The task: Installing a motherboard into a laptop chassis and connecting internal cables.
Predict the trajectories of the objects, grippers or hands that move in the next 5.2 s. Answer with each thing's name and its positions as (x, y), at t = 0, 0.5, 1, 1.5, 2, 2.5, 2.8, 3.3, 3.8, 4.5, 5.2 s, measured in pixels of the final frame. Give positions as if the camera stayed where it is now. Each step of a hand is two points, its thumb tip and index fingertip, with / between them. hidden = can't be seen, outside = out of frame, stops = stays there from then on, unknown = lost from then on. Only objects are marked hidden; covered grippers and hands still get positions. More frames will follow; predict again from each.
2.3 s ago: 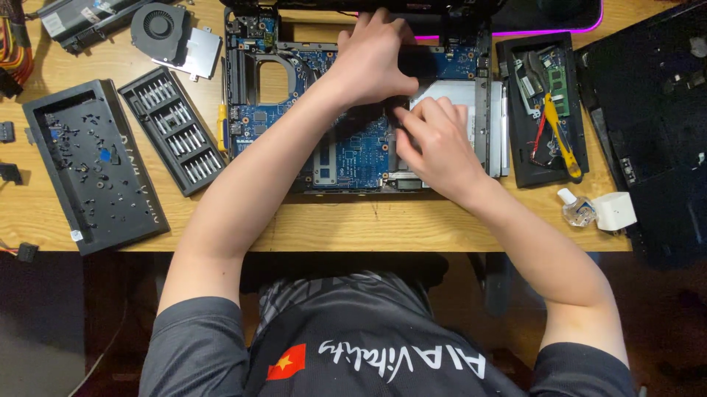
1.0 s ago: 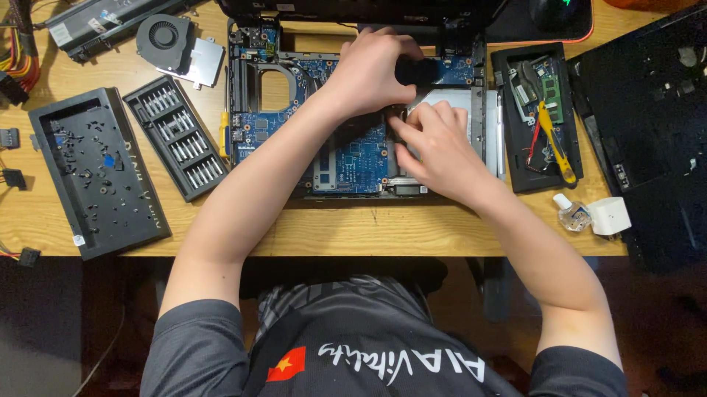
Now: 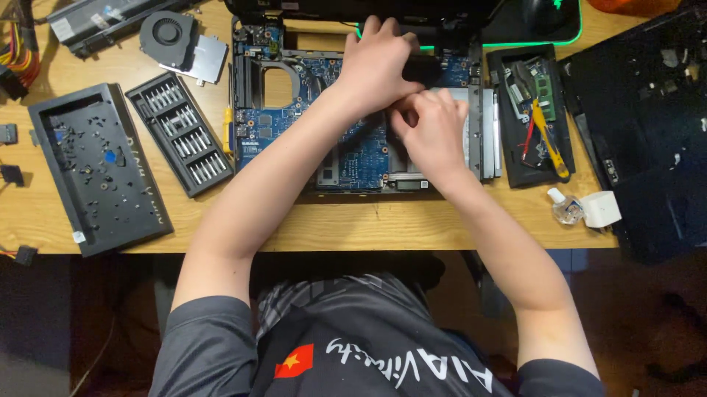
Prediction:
left hand: (409, 87)/(410, 48) (404, 88)/(403, 65) (413, 85)/(415, 58) (411, 84)/(413, 55) (410, 80)/(411, 53) (409, 84)/(410, 55) (410, 83)/(411, 53) (408, 83)/(410, 56) (406, 90)/(408, 58) (397, 95)/(406, 50) (395, 96)/(411, 80)
right hand: (394, 114)/(402, 118) (406, 134)/(399, 121) (447, 86)/(444, 61) (391, 148)/(388, 119) (396, 147)/(388, 116) (393, 158)/(389, 128) (395, 154)/(391, 122) (395, 150)/(386, 119) (392, 147)/(382, 116) (398, 158)/(394, 128) (467, 93)/(447, 78)

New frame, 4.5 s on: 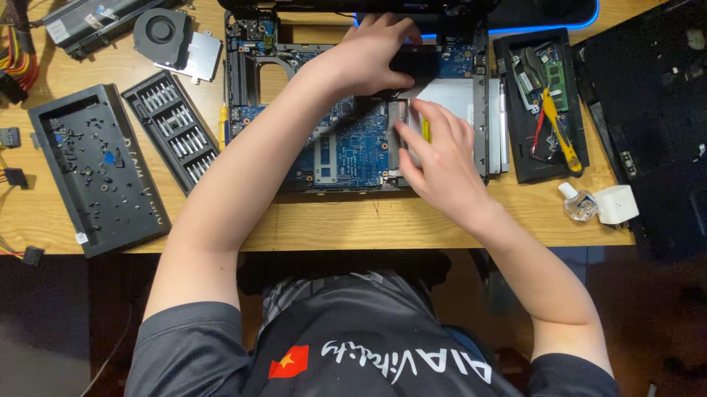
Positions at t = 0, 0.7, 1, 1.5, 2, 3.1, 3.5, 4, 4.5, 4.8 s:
left hand: (406, 86)/(416, 38) (404, 87)/(421, 70) (394, 166)/(397, 102) (351, 196)/(358, 153) (339, 207)/(333, 157) (331, 206)/(315, 148) (209, 136)/(191, 116) (287, 160)/(283, 131) (355, 186)/(357, 150) (352, 184)/(355, 150)
right hand: (406, 151)/(402, 121) (480, 84)/(459, 68) (527, 79)/(509, 55) (411, 192)/(410, 147) (411, 202)/(408, 156) (358, 205)/(352, 168) (363, 206)/(353, 174) (360, 203)/(357, 170) (372, 200)/(373, 177) (491, 145)/(497, 136)

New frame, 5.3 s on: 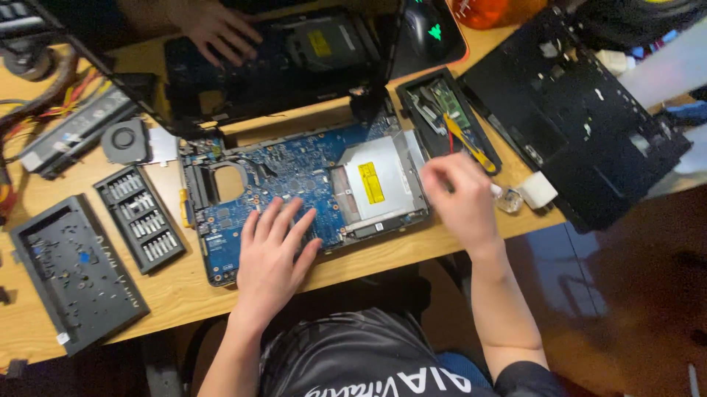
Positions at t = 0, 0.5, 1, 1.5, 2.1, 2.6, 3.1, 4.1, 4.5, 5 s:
silver precision screwdriver: (426, 163) (331, 239) (341, 228) (337, 225) (358, 222) (353, 232) (351, 231) (341, 238) (340, 234) (337, 231)
thin black laptop cable: (254, 167) (254, 167) (254, 167) (254, 167) (254, 167) (254, 167) (240, 158) (267, 115) (266, 123) (270, 137)
left hand: (312, 240)/(306, 209) (296, 253)/(290, 249) (298, 252)/(291, 248) (294, 256)/(287, 248) (276, 243)/(268, 232) (269, 227)/(261, 214) (229, 173)/(227, 160) (268, 124)/(262, 120) (262, 136)/(264, 126) (267, 150)/(263, 136)
right hand: (421, 176)/(426, 174) (356, 240)/(355, 228) (367, 213)/(361, 210) (360, 219)/(351, 210) (369, 210)/(364, 211) (364, 219)/(359, 220) (360, 219)/(356, 221) (353, 225)/(346, 226) stops

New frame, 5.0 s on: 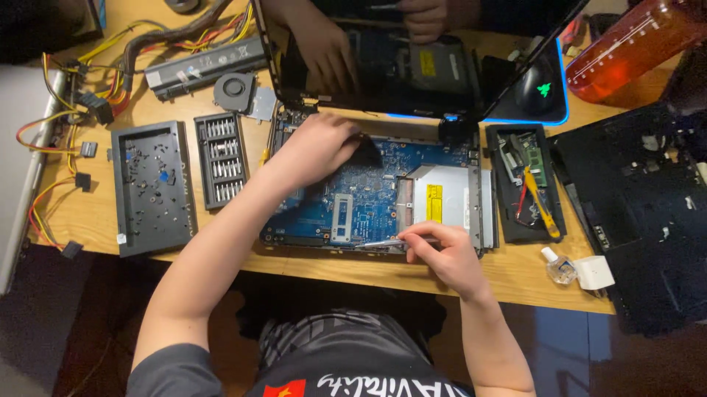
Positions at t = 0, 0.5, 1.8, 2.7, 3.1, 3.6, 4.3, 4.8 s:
silver precision screwdriver: (389, 243) (405, 227) (419, 235) (416, 242) (414, 244) (405, 252) (408, 247) (401, 248)
thin black laptop cable: (362, 137) (342, 125) stops
tiny black screw: hidden hidden hidden hidden hidden hidden (178, 150) (330, 228)
left hand: (355, 147)/(354, 134) (370, 239)/(373, 224) (150, 179)/(138, 164) (166, 159)/(164, 146) (170, 158)/(166, 149) (166, 151)/(163, 152) (174, 158)/(165, 157) (321, 222)/(325, 224)
right hand: (411, 238)/(404, 237) (427, 227)/(425, 220) (439, 228)/(437, 226) (437, 234)/(434, 233) (433, 235)/(430, 232) (426, 243)/(424, 240) (429, 239)/(426, 235) (420, 242)/(417, 236)

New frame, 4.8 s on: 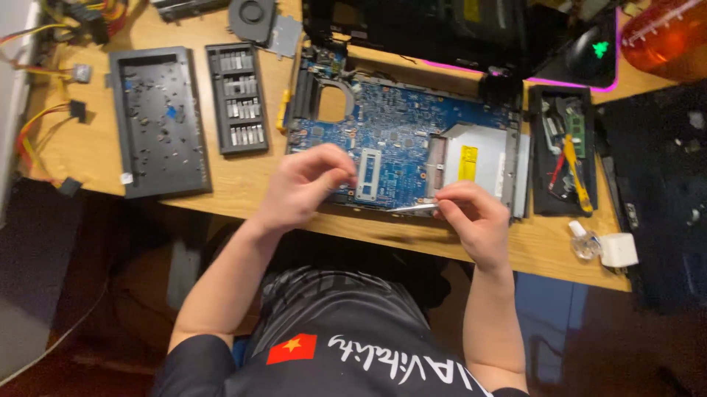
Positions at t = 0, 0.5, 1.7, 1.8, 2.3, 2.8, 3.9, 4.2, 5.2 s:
silver precision screwdriver: (423, 207) (426, 203) (431, 191) (436, 192) (427, 196) stops
black cooling fan: (252, 15) (252, 15) (252, 15) (252, 15) (275, 1) (281, 3) (337, 84) (338, 87) (328, 95)
tiny black screw: (355, 179) (347, 154) hidden hidden hidden hidden hidden hidden hidden
left hand: (345, 171)/(350, 175) (337, 153)/(340, 152) (220, 63)/(210, 54) (256, 63)/(247, 45) (285, 28)/outside outside (338, 110)/(348, 40) (343, 105)/(330, 61) (327, 128)/(337, 53)
right hand: (445, 203)/(442, 196) (449, 200)/(447, 193) (453, 185)/(455, 172) (453, 185)/(455, 170) (443, 194)/(442, 182) stops

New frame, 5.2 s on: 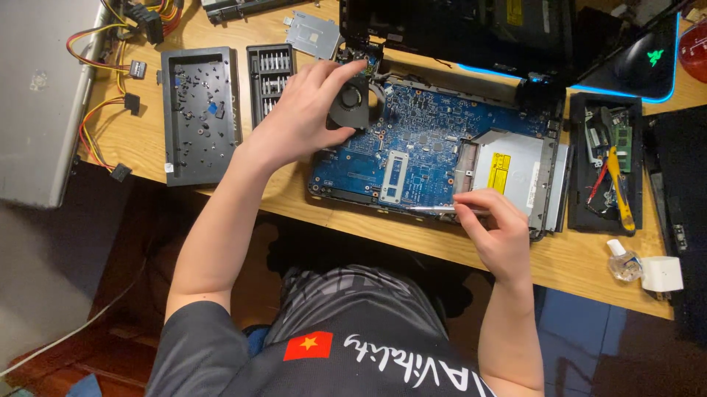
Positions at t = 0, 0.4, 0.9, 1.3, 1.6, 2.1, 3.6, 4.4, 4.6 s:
silver precision screwdriver: (442, 208) (448, 210) (430, 260) (426, 262) (457, 245) (446, 238) (446, 238) (467, 189) (463, 192)
black cooling fan: (350, 101) (381, 130) (413, 199) (373, 176) (352, 125) (370, 95) (364, 91) stops
left hand: (347, 133)/(361, 60) (373, 162)/(392, 81) (408, 235)/(426, 154) (394, 210)/(394, 150) (357, 147)/(367, 101) (367, 124)/(382, 94) (363, 132)/(369, 103) (176, 68)/(172, 63) (190, 61)/(183, 56)
right hand: (459, 205)/(459, 197) (476, 204)/(472, 200) (452, 223)/(433, 206) (440, 228)/(420, 205) (479, 209)/(464, 198) (470, 208)/(454, 198) (472, 207)/(457, 198) (482, 197)/(484, 194) (478, 196)/(480, 192)

